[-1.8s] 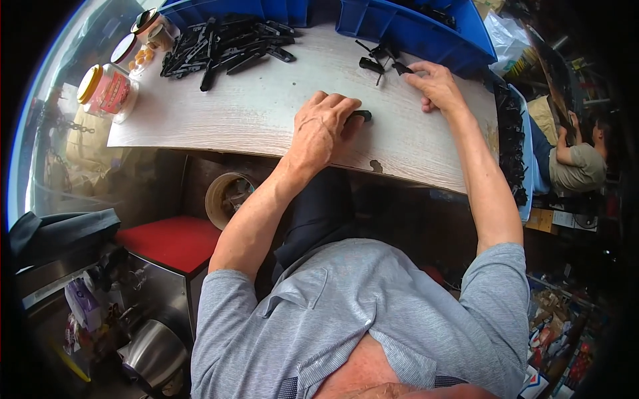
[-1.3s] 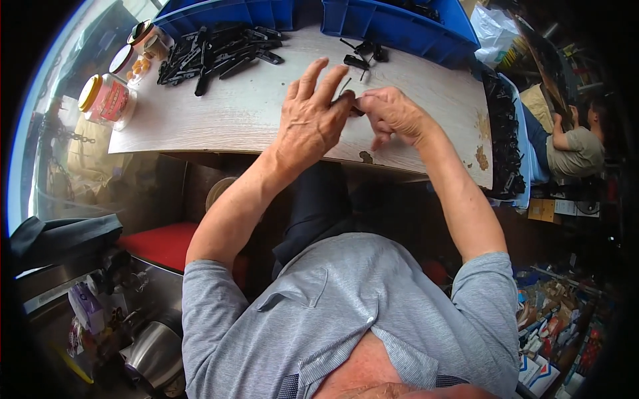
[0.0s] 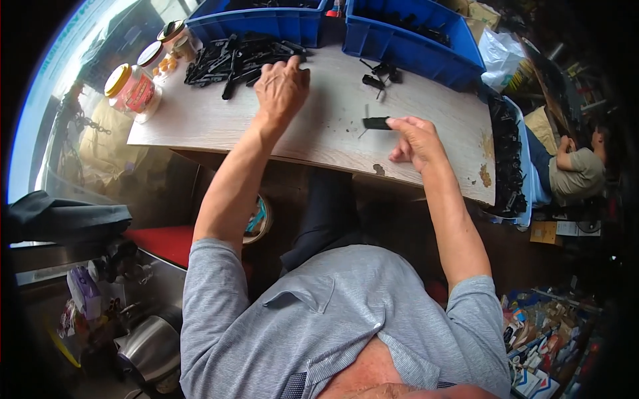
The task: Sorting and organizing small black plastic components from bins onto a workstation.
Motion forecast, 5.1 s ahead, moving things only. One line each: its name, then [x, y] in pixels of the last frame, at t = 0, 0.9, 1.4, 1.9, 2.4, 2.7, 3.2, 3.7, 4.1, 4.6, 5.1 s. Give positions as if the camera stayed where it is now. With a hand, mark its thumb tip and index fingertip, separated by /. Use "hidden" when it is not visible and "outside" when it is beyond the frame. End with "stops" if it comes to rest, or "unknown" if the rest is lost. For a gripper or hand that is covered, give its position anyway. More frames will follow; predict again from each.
black plastic lever: hidden [318, 103] [330, 114] [353, 114] [358, 117] [343, 120] [351, 117] [345, 113] [425, 101] hidden hidden
black plastic clip with metal pin: [372, 82] [372, 82] [375, 96] [383, 101] [363, 95] [350, 99] [353, 113] [348, 110] [421, 98] hidden hidden
black plastic lever: hidden hidden hidden hidden hidden hidden hidden hidden hidden [291, 89] [288, 104]
left hand: [304, 72]/[298, 65] [308, 108]/[307, 96] [326, 122]/[330, 109] [343, 120]/[348, 106] [365, 108]/[362, 103] [347, 103]/[345, 102] [343, 119]/[348, 112] [338, 118]/[342, 105] [271, 88]/[263, 71] [289, 91]/[285, 86] [285, 108]/[282, 104]
right hand: [391, 121]/[392, 124] [386, 90]/[393, 96] [388, 105]/[391, 109] [387, 109]/[389, 97] [365, 109]/[360, 102] [356, 110]/[356, 107] [355, 107]/[359, 113] [357, 105]/[360, 115] [436, 103]/[431, 112] [442, 98]/[441, 105] [399, 81]/[409, 87]

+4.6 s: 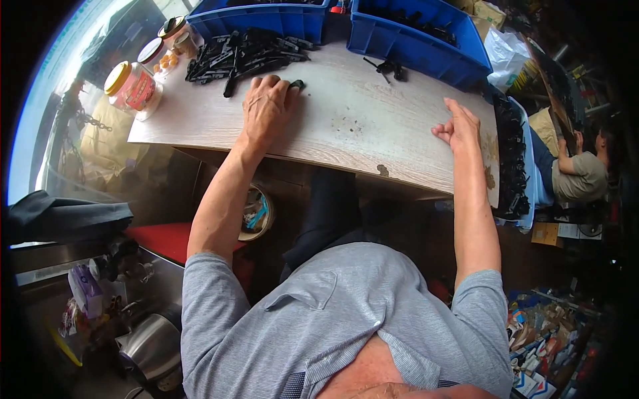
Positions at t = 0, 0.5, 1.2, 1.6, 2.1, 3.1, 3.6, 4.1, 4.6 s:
black plastic lever: [295, 87] [292, 102] [354, 122] [359, 117] [361, 118] [370, 113] [374, 111] hidden hidden
black plastic clip with metal pin: [400, 74] [400, 74] [411, 74] [400, 98] [361, 112] [366, 110] [368, 109] hidden hidden
black plastic lever: hidden hidden hidden hidden hidden hidden hidden [263, 88] [290, 103]
black lever with metal insert: hidden hidden hidden hidden hidden hidden hidden [273, 82] [308, 84]
left hand: [293, 88]/[289, 84] [289, 105]/[285, 102] [345, 121]/[340, 120] [353, 115]/[355, 96] [345, 120]/[352, 109] [352, 131]/[355, 113] [231, 80]/[210, 73] [248, 106]/[250, 97] [285, 118]/[288, 108]
right hand: [447, 99]/[447, 105] [404, 80]/[414, 87] [413, 76]/[413, 88] [408, 95]/[411, 119] [366, 105]/[366, 120] [366, 109]/[372, 118] [386, 107]/[387, 115] [478, 118]/[476, 121] [446, 107]/[446, 110]

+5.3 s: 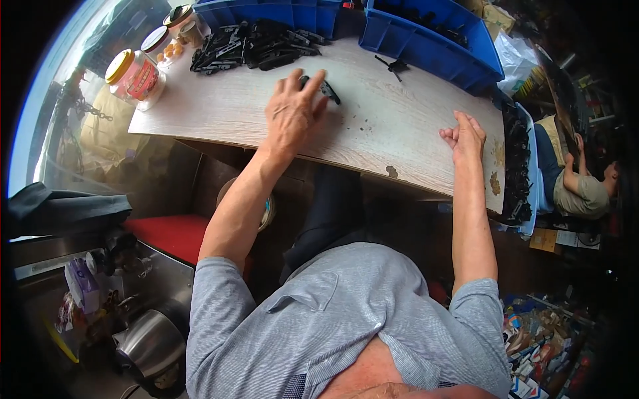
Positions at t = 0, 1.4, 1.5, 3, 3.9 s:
left hand: [320, 94]/[324, 75] [297, 283]/[291, 279] [296, 282]/[292, 279] [262, 200]/[259, 199] [264, 194]/[263, 191]
right hand: [455, 111]/[456, 114] [437, 94]/[439, 97] [439, 94]/[441, 98] [444, 76]/[446, 84] [450, 71]/[457, 82]

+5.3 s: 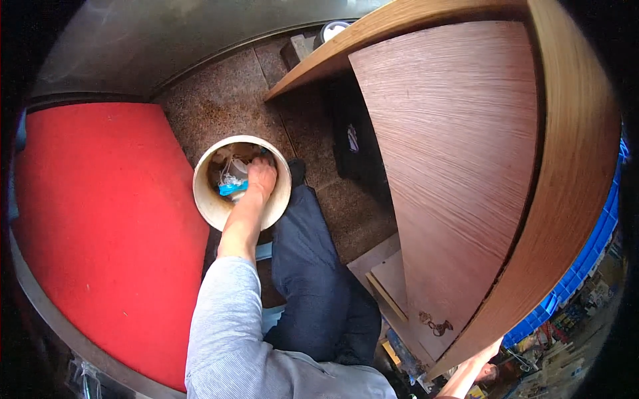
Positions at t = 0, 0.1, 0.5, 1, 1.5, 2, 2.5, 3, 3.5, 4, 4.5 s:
black plastic lever: hidden hidden hidden hidden hidden hidden hidden [252, 175] [264, 177] [257, 192] [247, 197]
left hand: [268, 170]/[266, 166] [268, 170]/[267, 166] [257, 166]/[255, 160] [254, 166]/[254, 162] [246, 178]/[245, 174] [260, 181]/[260, 175] [269, 177]/[266, 175] [259, 182]/[255, 181] [261, 186]/[256, 181] [254, 205]/[248, 197] [240, 202]/[238, 193]
right hand: [507, 329]/[496, 328] [507, 329]/[495, 328] [506, 329]/[496, 328] [504, 329]/[495, 329] [503, 331]/[495, 330] [504, 333]/[495, 333] [506, 336]/[497, 335] [503, 334]/[494, 333] [501, 336]/[494, 336] [498, 331]/[493, 331] [492, 328]/[487, 327]

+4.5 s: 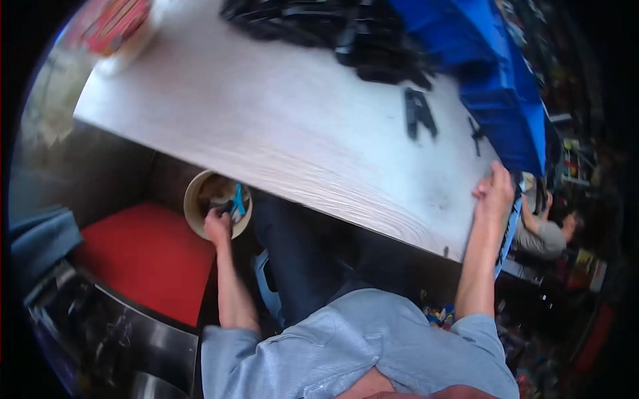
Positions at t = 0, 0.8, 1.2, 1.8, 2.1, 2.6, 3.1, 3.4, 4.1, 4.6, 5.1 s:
black plastic clip with metal pin: [478, 133] [478, 133] [478, 133] [467, 122] [469, 117] [469, 151] [462, 146] [471, 148] [465, 198] [467, 208] [460, 215]
black plastic lever: [226, 208] [235, 229] [254, 244] [261, 249] [270, 251] [284, 251] [270, 260] [276, 261] [384, 238] [425, 195] [454, 224]
left hand: [222, 214]/[219, 210] [227, 242]/[224, 232] [243, 261]/[240, 248] [248, 265]/[245, 252] [258, 262]/[256, 249] [272, 263]/[270, 252] [258, 270]/[257, 258] [263, 273]/[261, 260] [365, 243]/[369, 227] [418, 185]/[414, 173] [449, 216]/[467, 209]
right hand: [497, 163]/[493, 166] [485, 143]/[487, 129] [477, 132]/[477, 119] [467, 134]/[473, 113] [463, 126]/[464, 118] [465, 157]/[464, 159] [469, 147]/[464, 150] [458, 146]/[460, 150] [460, 196]/[457, 182] [459, 210]/[458, 197] [446, 213]/[447, 199]

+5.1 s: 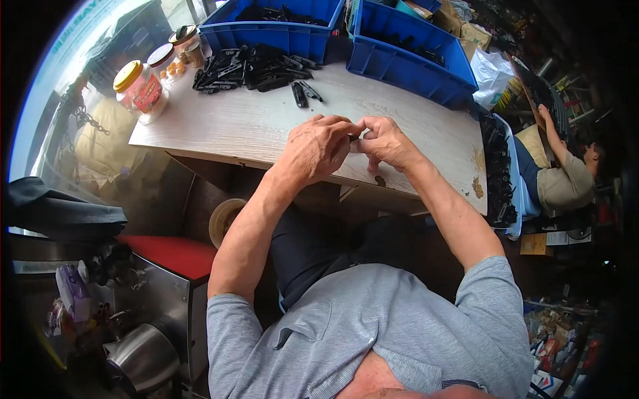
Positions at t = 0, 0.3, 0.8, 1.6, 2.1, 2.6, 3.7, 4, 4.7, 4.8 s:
black plastic clip with metal pin: [354, 137] [346, 141] [345, 141] [340, 142] [340, 144] [342, 146] [344, 131] [337, 136] [461, 140] [482, 157]
black plastic lever: [353, 146] [347, 146] [346, 149] [343, 149] [342, 150] [341, 150] [348, 140] [342, 140] [462, 150] [482, 163]
left hand: [342, 140]/[356, 129] [335, 144]/[344, 136] [331, 149]/[340, 138] [329, 145]/[337, 136] [330, 147]/[337, 138] [329, 157]/[338, 144] [294, 121]/[294, 113] [294, 122]/[293, 114] [269, 114]/[274, 106] [264, 113]/[272, 106]
right hand: [355, 146]/[356, 138] [351, 144]/[351, 137] [346, 143]/[346, 138] [344, 144]/[346, 140] [343, 144]/[346, 142] [344, 147]/[347, 142] [351, 138]/[357, 142] [343, 145]/[353, 142] [461, 146]/[461, 152] [485, 150]/[483, 158]

